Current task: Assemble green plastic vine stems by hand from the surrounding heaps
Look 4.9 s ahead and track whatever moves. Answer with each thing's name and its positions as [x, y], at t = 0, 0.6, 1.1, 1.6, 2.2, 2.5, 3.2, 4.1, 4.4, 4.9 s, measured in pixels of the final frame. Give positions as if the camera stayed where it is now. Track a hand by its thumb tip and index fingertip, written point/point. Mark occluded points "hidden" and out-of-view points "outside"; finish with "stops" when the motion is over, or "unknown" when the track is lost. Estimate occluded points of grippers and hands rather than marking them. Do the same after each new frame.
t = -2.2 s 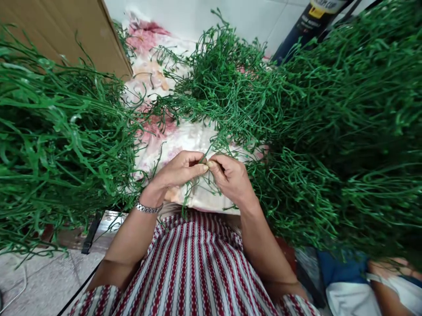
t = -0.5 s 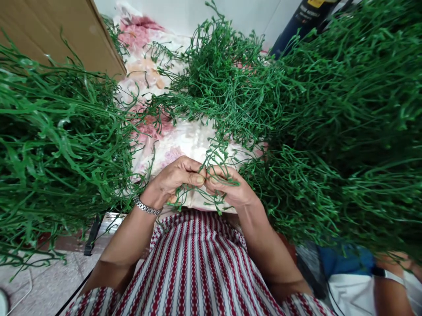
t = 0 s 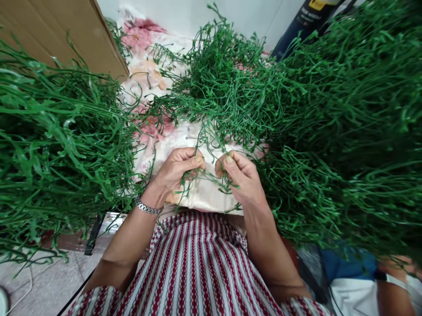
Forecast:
green plastic vine stem: [199, 158] [199, 157] [195, 159] [200, 157] [203, 158] [207, 160] [203, 169] [200, 175] [200, 171] [201, 167]
left hand: [205, 158]/[201, 167] [208, 159]/[199, 160] [200, 152]/[192, 159] [200, 154]/[196, 161] [205, 152]/[198, 159] [211, 159]/[204, 162] [209, 174]/[201, 176] [201, 177]/[199, 179] [202, 172]/[200, 172] [202, 171]/[197, 176]
right hand: [228, 158]/[225, 169] [202, 166]/[204, 160] [196, 166]/[198, 172] [202, 167]/[201, 173] [206, 169]/[208, 177] [212, 161]/[212, 168] [208, 169]/[213, 178] [205, 171]/[212, 179] [207, 164]/[212, 176] [198, 175]/[203, 181]

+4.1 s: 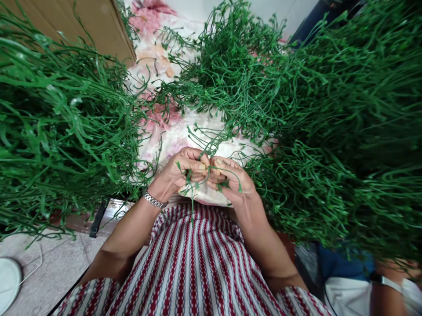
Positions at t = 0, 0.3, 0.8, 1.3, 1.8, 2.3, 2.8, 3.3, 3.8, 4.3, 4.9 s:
green plastic vine stem: [206, 165] [206, 161] [207, 158] [209, 155] [211, 160] [205, 155] [201, 155] [198, 157] stops
left hand: [208, 167]/[205, 169] [209, 162]/[206, 163] [208, 162]/[202, 167] [206, 160]/[204, 170] [214, 159]/[209, 166] [212, 158]/[214, 157] [214, 159]/[207, 158] [210, 155]/[202, 159] [208, 160]/[200, 164] [210, 152]/[209, 153] [203, 142]/[207, 147]
right hand: [212, 161]/[218, 170] [214, 155]/[218, 167] [204, 165]/[209, 172] [210, 158]/[215, 170] [218, 166]/[221, 183] [221, 164]/[217, 176] [207, 167]/[212, 178] [202, 171]/[202, 180] [199, 178]/[195, 180] [209, 172]/[210, 180] [213, 163]/[212, 157]

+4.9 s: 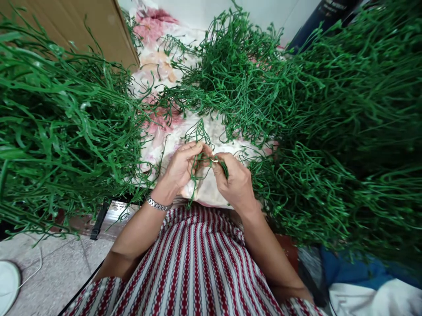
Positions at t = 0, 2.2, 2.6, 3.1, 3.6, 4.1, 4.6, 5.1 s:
green plastic vine stem: [200, 161] [191, 159] [209, 158] [205, 161] [204, 165] [210, 172] [211, 170] [208, 173]
left hand: [205, 145]/[208, 149] [202, 148]/[208, 160] [207, 172]/[202, 185] [211, 153]/[214, 146] [209, 158]/[209, 155] [216, 169]/[211, 169] [215, 168]/[216, 169] [210, 171]/[213, 174]
right hand: [215, 165]/[213, 159] [266, 208]/[260, 188] [228, 154]/[229, 139] [214, 169]/[205, 166] [217, 176]/[209, 171] [215, 173]/[214, 166] [219, 170]/[218, 170] [217, 167]/[215, 171]

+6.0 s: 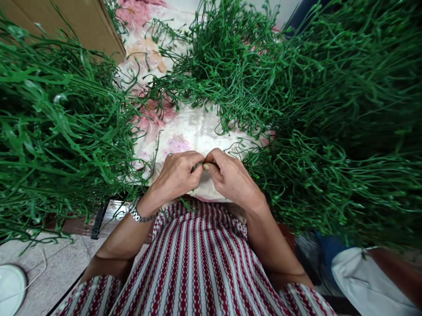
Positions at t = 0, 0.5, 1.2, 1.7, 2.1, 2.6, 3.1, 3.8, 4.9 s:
green plastic vine stem: [200, 169] [190, 176] [196, 174] [196, 180] [194, 173] [193, 170] [201, 167] [202, 173] [200, 174]
left hand: [200, 165]/[204, 168] [201, 158]/[200, 157] [202, 156]/[202, 159] [206, 166]/[202, 170] [203, 153]/[202, 154] [200, 146]/[204, 138] [206, 155]/[198, 151] [213, 161]/[204, 161] [209, 160]/[198, 165]
right hand: [207, 165]/[208, 166] [214, 152]/[209, 158] [205, 159]/[201, 155] [210, 168]/[214, 177] [211, 154]/[211, 160] [197, 162]/[196, 156] [209, 160]/[209, 160] [209, 159]/[211, 163] [202, 161]/[208, 164]

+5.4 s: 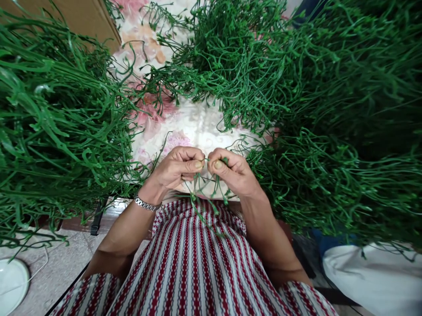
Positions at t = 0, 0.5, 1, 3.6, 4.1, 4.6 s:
green plastic vine stem: [200, 180] [198, 171] [199, 172] hidden hidden hidden
left hand: [205, 164]/[196, 171] [206, 148]/[199, 154] [202, 146]/[197, 153] [180, 202]/[202, 190] [135, 100]/[125, 73] [150, 149]/[144, 117]
right hand: [212, 163]/[213, 171] [205, 155]/[207, 158] [199, 161]/[197, 165] unknown

